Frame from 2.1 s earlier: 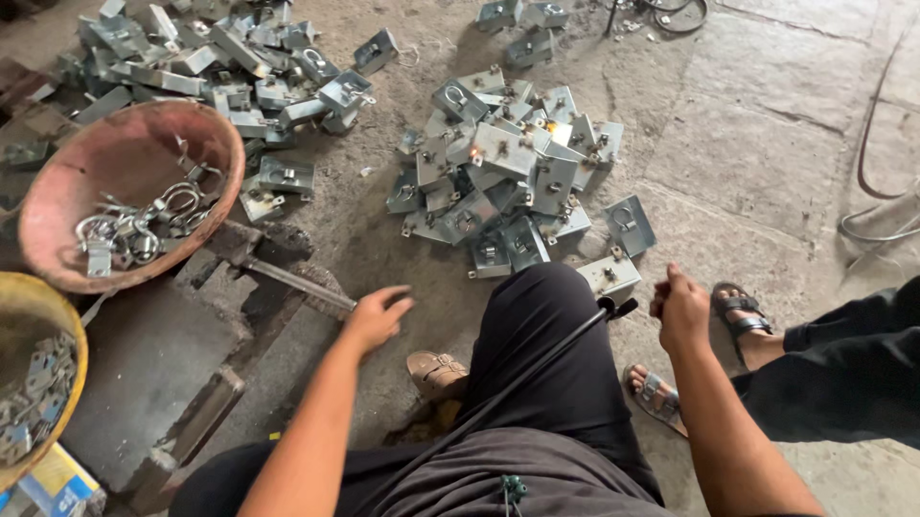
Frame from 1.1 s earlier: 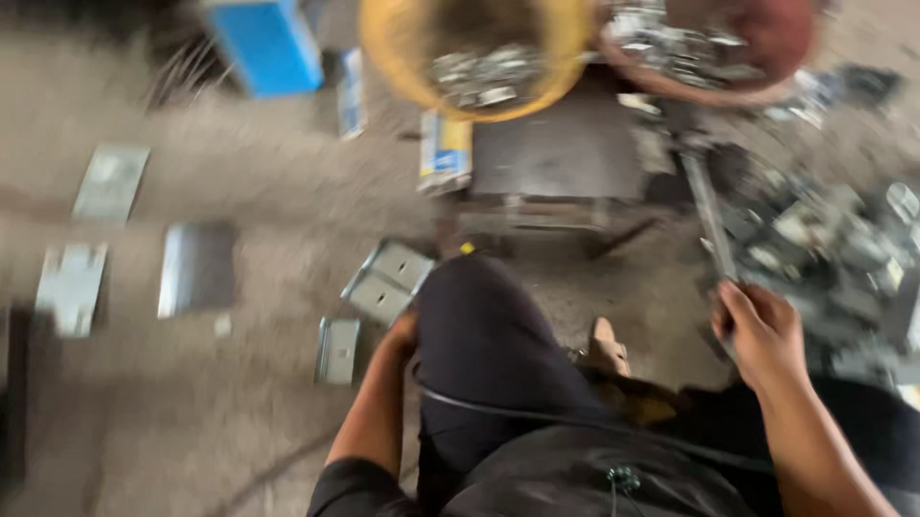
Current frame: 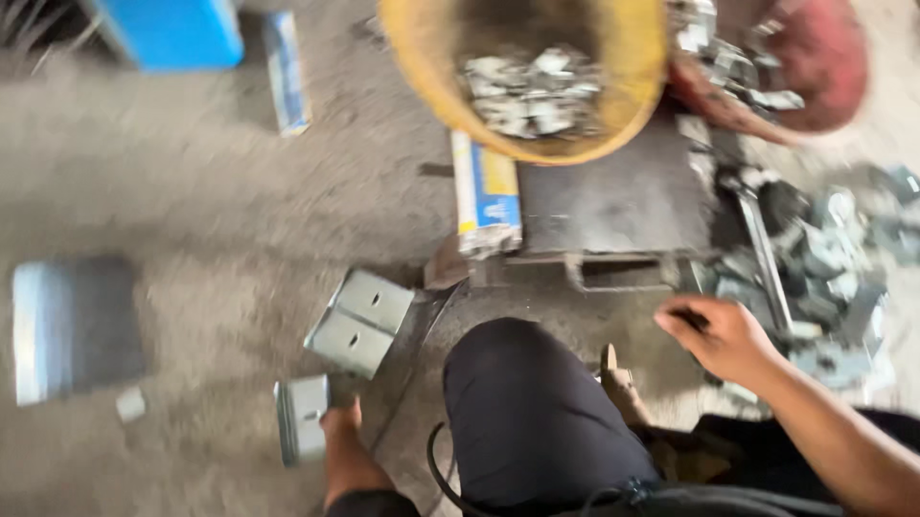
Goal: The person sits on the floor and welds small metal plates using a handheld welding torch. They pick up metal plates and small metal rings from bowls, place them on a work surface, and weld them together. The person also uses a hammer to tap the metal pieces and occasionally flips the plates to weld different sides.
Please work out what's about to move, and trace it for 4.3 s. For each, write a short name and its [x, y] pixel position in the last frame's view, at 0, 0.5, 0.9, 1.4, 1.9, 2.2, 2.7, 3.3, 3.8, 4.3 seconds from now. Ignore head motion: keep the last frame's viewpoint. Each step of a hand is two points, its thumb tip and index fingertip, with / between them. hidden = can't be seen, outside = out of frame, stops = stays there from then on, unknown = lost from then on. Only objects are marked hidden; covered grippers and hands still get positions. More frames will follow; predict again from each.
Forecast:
rectangular slotted metal tray plate: [305, 419] [334, 344] [521, 244] [584, 276] [611, 252] [590, 237] [585, 258] stops
left hand: [364, 376]/[333, 395] [308, 353]/[305, 343] [467, 264]/[457, 242] [554, 256]/[567, 274] [657, 223]/[634, 229] [651, 207]/[624, 210] [734, 126]/[704, 124] [695, 111]/[658, 84] [705, 106]/[654, 88] [704, 121]/[700, 122]
right hand: [665, 324]/[661, 317] [704, 334]/[698, 331] [743, 341]/[732, 338] [777, 327]/[767, 328] [741, 311]/[732, 316] [721, 310]/[712, 312] [712, 307]/[703, 311] [707, 305]/[700, 304] [691, 301]/[680, 297] [792, 277]/[837, 238]

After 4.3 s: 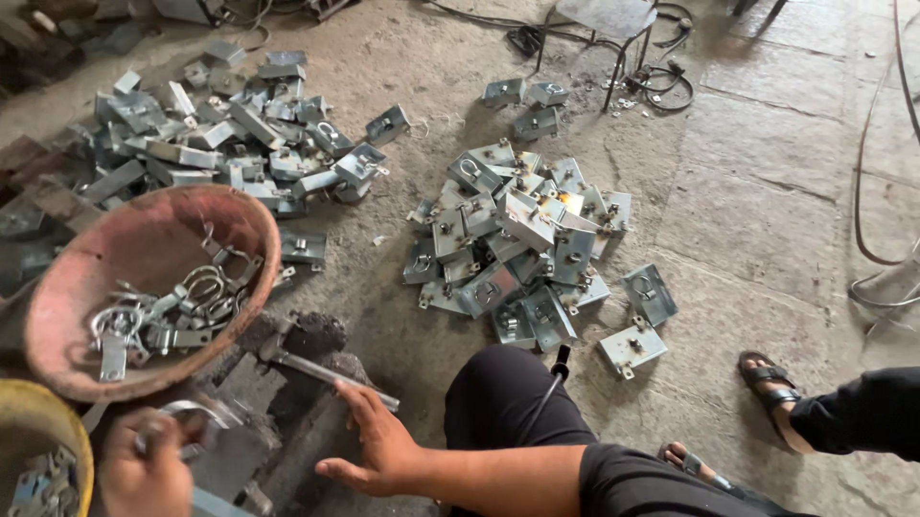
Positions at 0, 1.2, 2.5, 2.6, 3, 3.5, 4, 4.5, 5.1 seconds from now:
rectangular slotted metal tray plate: [216, 506] outside outside outside outside outside [220, 501] [223, 476] [229, 470]
metal ring with clasp: [187, 422] outside outside outside outside outside hidden hidden hidden
metal-handled hammer: [323, 373] [310, 379] outside outside outside [314, 416] [328, 378] [346, 383] [346, 383]
black welding electrode holder with cable: [561, 362] hidden hidden hidden hidden hidden hidden hidden [583, 348]
left hand: [176, 427]/[175, 429] outside outside outside outside outside [212, 495]/[197, 488] [214, 470]/[204, 468] [209, 470]/[198, 467]
right hand: [328, 476]/[339, 389] [362, 401]/[350, 368] outside outside outside/[357, 502] [367, 405]/[359, 380] [370, 381]/[365, 355] [552, 310]/[565, 283] [579, 312]/[567, 302]

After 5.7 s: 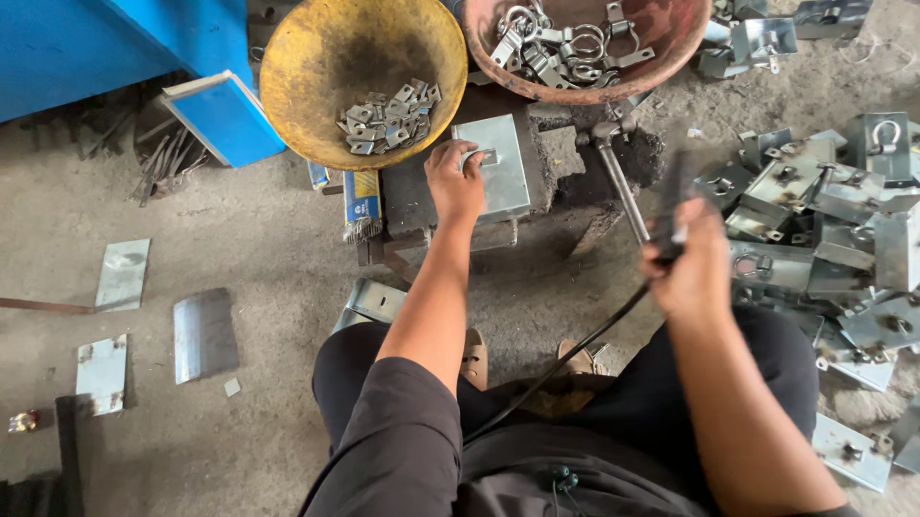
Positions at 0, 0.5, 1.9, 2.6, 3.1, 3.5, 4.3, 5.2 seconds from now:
black welding electrode holder with cable: [673, 213] [568, 218] [566, 222] [567, 224] [563, 221] [559, 220] [655, 219] [668, 229]
left hand: [478, 158]/[474, 149] [474, 157]/[471, 152] [472, 155]/[450, 137] [472, 149]/[448, 134] [474, 153]/[441, 134] [474, 152]/[439, 133] [534, 206]/[458, 190] [458, 228]/[533, 218]
right hand: [696, 201]/[682, 197] [551, 247]/[584, 213] [554, 248]/[577, 214] [548, 245]/[581, 209] [545, 248]/[574, 210] [544, 249]/[575, 212] [665, 220]/[658, 202] [674, 237]/[672, 216]

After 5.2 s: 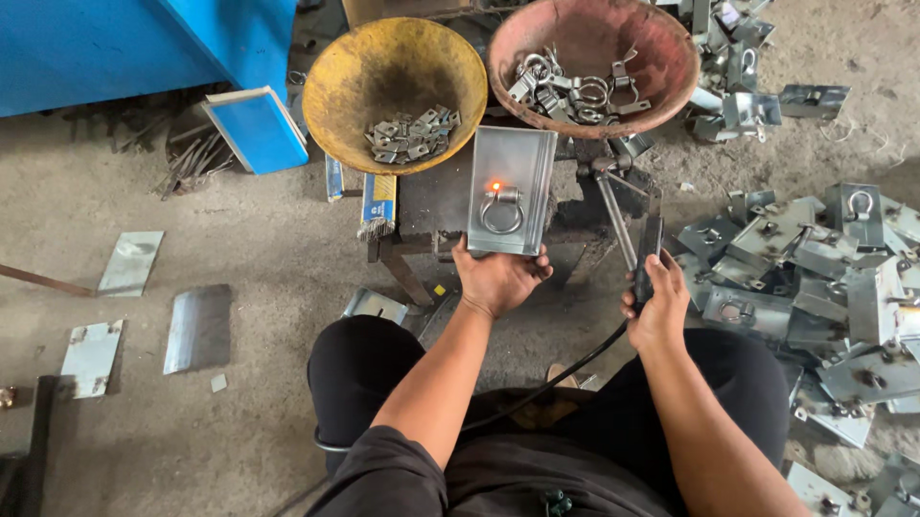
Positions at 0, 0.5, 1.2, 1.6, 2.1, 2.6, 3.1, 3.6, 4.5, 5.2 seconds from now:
black welding electrode holder with cable: [648, 251] [621, 247] [573, 257] [575, 249] [576, 248] [573, 249] [624, 224] [494, 256] stops
left hand: [465, 234]/[531, 230] [465, 249]/[460, 171] [461, 252]/[457, 185] [465, 245]/[461, 179] [465, 245]/[461, 178] [465, 244]/[459, 176] [485, 225]/[463, 191] [526, 350]/[531, 318] [518, 348]/[524, 311] [513, 348]/[518, 313]
right hand: [653, 257]/[653, 242] [615, 269]/[632, 247] [559, 282]/[587, 252] [562, 276]/[587, 247] [563, 272]/[585, 248] [560, 273]/[584, 246] [622, 261]/[636, 221] [507, 291]/[493, 273] stops

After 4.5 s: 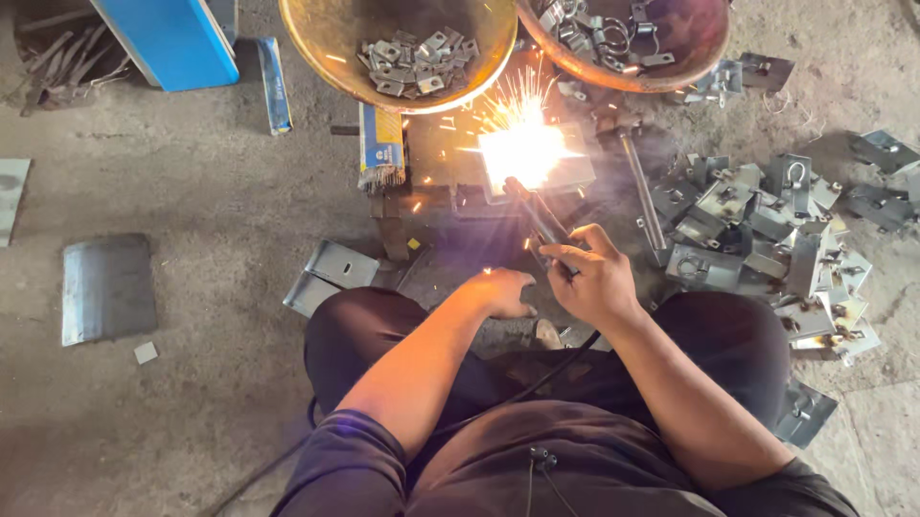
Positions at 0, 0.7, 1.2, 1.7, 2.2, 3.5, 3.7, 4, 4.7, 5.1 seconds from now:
black welding electrode holder with cable: [546, 227] [545, 226] [550, 226] [699, 208] [755, 265] [749, 257] [738, 277] [724, 258] [711, 264] [743, 233]
small metal tab with hole: hidden hidden hidden hidden hidden hidden hidden hidden [539, 175] [555, 161]
left hand: [531, 318]/[530, 280] [527, 319]/[525, 282] [524, 322]/[525, 282] [218, 201]/[226, 141] [433, 82]/[423, 60] [443, 85]/[445, 74] [444, 88]/[446, 74] [425, 106]/[414, 95] [547, 178]/[538, 178] [546, 175]/[545, 177]
right hand: [555, 260]/[544, 247] [555, 257]/[545, 242] [556, 255]/[546, 240] [703, 240]/[701, 198] [795, 276]/[735, 276] [776, 265]/[730, 253] [761, 276]/[732, 269] [745, 263]/[712, 267] [725, 264]/[703, 263] [760, 250]/[732, 237]

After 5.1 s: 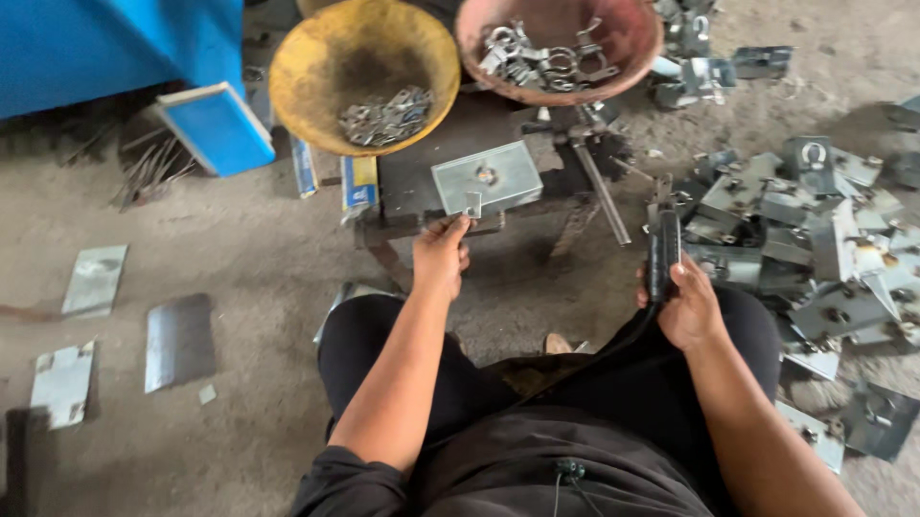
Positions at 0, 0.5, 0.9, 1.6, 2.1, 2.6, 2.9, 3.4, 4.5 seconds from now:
black welding electrode holder with cable: [663, 251] [557, 241] [534, 249] [490, 240] [491, 237] [550, 239] [527, 254] [524, 255] [527, 265]
small metal tab with hole: [473, 205] [455, 224] [455, 222] [451, 224] [452, 224] [450, 223] [451, 225] [455, 226] hidden
left hand: [466, 219]/[467, 221] [453, 231]/[449, 242] [452, 233]/[456, 244] [449, 233]/[454, 243] [451, 233]/[454, 242] [448, 234]/[454, 243] [449, 235]/[455, 246] [452, 236]/[458, 248] [454, 243]/[457, 250]
right hand: [677, 268]/[657, 256] [538, 286]/[570, 223] [518, 294]/[546, 234] [497, 292]/[495, 233] [495, 290]/[499, 233] [527, 278]/[560, 227] [513, 296]/[540, 242] [508, 299]/[535, 245] [506, 296]/[530, 246]

